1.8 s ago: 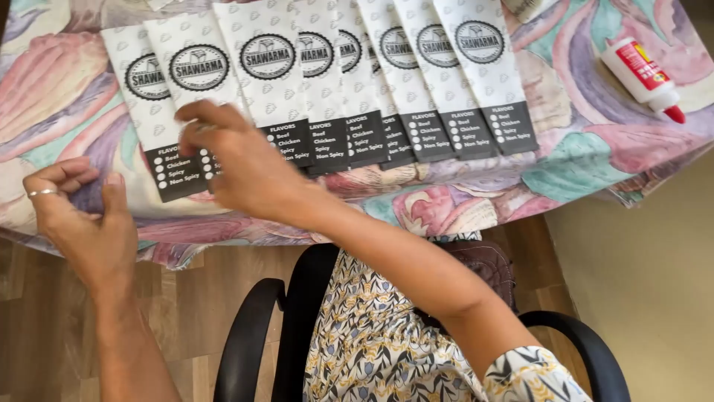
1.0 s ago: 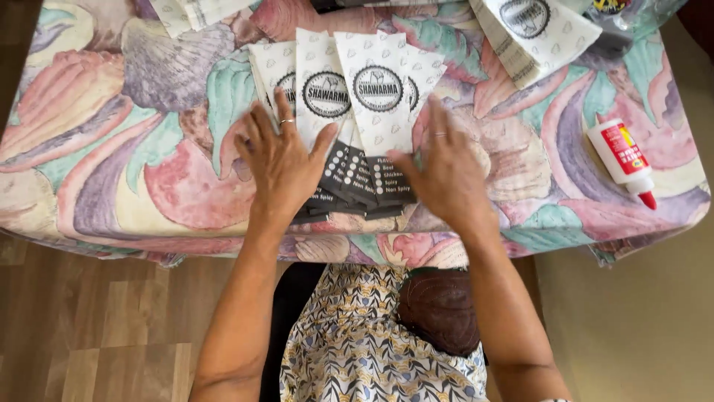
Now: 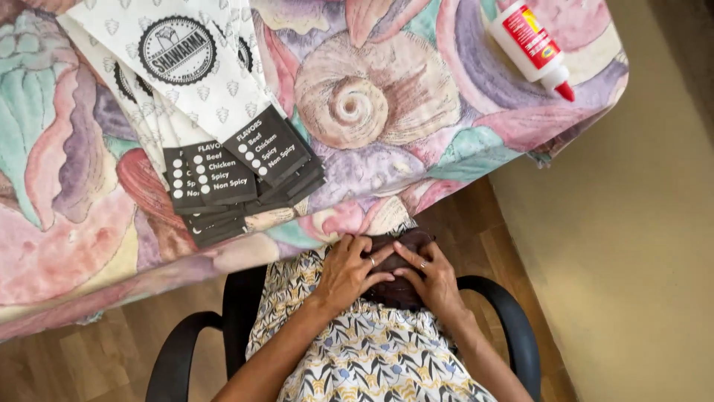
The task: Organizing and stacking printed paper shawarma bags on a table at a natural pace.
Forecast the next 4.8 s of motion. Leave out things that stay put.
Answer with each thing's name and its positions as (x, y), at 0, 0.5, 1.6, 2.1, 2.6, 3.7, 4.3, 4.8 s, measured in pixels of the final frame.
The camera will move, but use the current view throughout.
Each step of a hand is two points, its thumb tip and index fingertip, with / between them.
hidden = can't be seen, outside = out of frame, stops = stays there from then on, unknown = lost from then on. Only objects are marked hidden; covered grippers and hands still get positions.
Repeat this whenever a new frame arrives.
stack of white and black shawarma paper bags: (206, 112) (206, 112) (210, 93) (142, 44) (127, 69) (162, 61) (222, 102) (246, 106)
left hand: (390, 274)/(393, 248) (376, 262)/(380, 258) (194, 84)/(151, 87) (102, 61)/(122, 28) (159, 83)/(155, 105) (193, 87)/(185, 106) (162, 146)/(1, 59) (195, 161)/(54, 76)
right hand: (397, 272)/(396, 246) (408, 264)/(410, 256) (202, 98)/(238, 66) (186, 81)/outside (243, 116)/outside (266, 124)/outside (335, 71)/(349, 46) (411, 54)/(410, 5)

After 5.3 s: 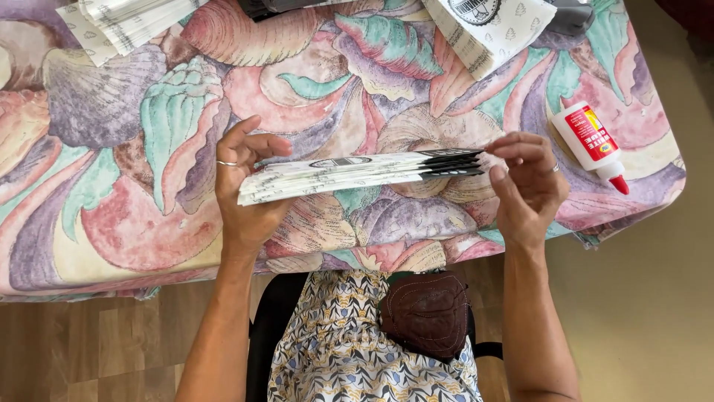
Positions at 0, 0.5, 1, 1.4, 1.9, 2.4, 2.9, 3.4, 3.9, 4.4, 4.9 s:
stack of white and black shawarma paper bags: (359, 175) (361, 147) (361, 157) (361, 158) (359, 158) (360, 158) (360, 156) (365, 157) (363, 159) stops
left hand: (313, 179)/(255, 120) (311, 168)/(257, 104) (312, 174)/(261, 111) (311, 174)/(267, 118) (310, 173)/(268, 121) (316, 174)/(277, 124) (309, 171)/(269, 119) (306, 184)/(272, 140) (308, 177)/(274, 127) (316, 176)/(284, 125) (315, 170)/(285, 122)
right hand: (496, 166)/(498, 151) (495, 121)/(505, 116) (467, 180)/(497, 126) (496, 148)/(506, 139) (479, 159)/(481, 151) (491, 120)/(494, 110) (464, 149)/(473, 113) (479, 122)/(482, 103) (473, 152)/(473, 108) (478, 127)/(465, 113) (470, 134)/(459, 113)

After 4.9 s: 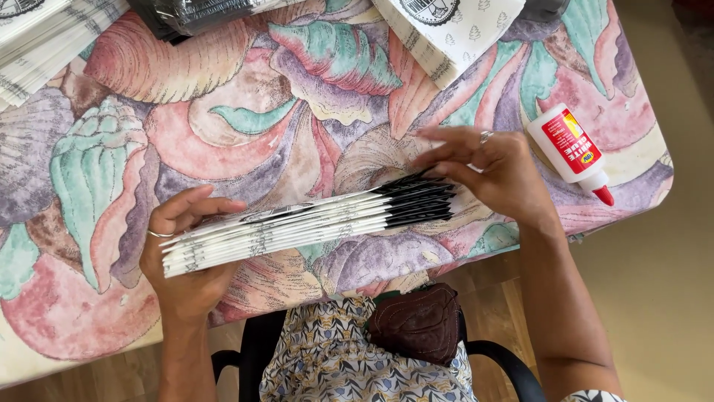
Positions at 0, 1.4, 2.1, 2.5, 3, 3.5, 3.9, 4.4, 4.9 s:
right hand: (430, 171)/(414, 152) (453, 189)/(449, 172) (450, 208)/(447, 173) (450, 180)/(445, 173) (456, 190)/(453, 186) (449, 195)/(451, 193) (440, 200)/(432, 193) (449, 211)/(446, 189) (455, 209)/(451, 202)

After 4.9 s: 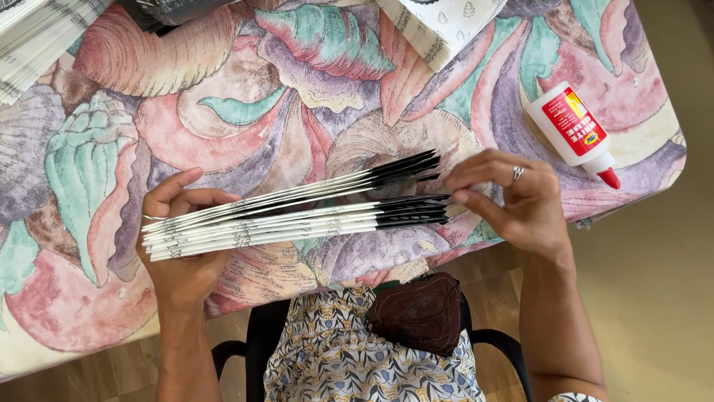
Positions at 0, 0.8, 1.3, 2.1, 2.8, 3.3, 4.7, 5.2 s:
stack of white and black shawarma paper bags: (296, 212) (296, 210) (295, 207) (290, 206) (297, 216) (300, 220) (299, 229) (301, 229)
left hand: (251, 223)/(197, 174) (249, 226)/(193, 175) (247, 226)/(193, 176) (240, 227)/(186, 185) (247, 237)/(191, 185) stops
right hand: (449, 193)/(444, 186) (433, 205)/(439, 182) (437, 183)/(440, 175) (412, 204)/(428, 139) (444, 180)/(443, 172) (464, 180)/(482, 212) (455, 212)/(449, 175) (462, 179)/(461, 173)

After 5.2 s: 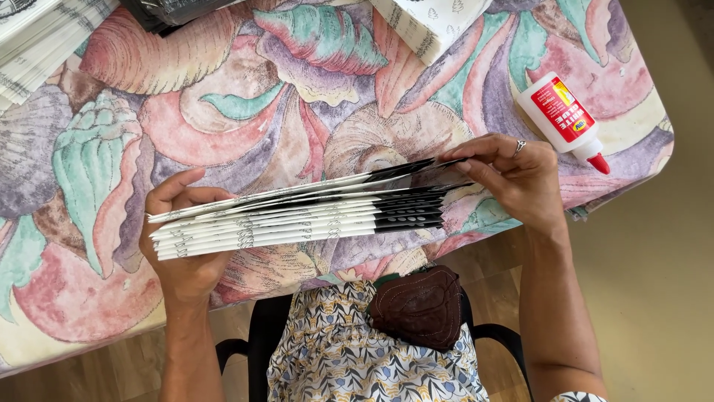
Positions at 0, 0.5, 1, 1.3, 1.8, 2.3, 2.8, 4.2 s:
right hand: (454, 165)/(453, 159) (456, 197)/(454, 172) (437, 175)/(439, 172) (428, 182)/(434, 164) (446, 235)/(441, 149) (444, 187)/(441, 183) (440, 186)/(442, 176) (426, 177)/(429, 146)

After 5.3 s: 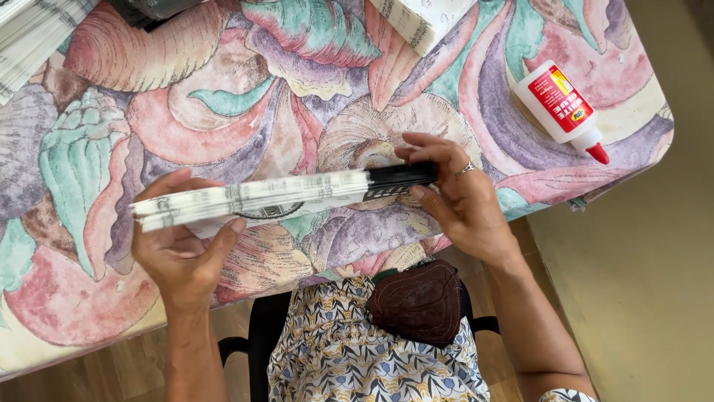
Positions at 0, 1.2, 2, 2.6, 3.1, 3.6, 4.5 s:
stack of white and black shawarma paper bags: (288, 199) (372, 326) outside outside outside (268, 328) (313, 312)
left hand: (242, 219)/(186, 175) outside/(231, 236) outside (191, 392)/(176, 400) (222, 379)/(229, 343) (253, 302)/(244, 303) (294, 343)/(253, 184)
right hand: (414, 188)/(411, 162) (519, 291)/(564, 203) outside (356, 376)/(355, 360) (260, 357)/(269, 338) (291, 311)/(275, 272) (332, 272)/(297, 232)

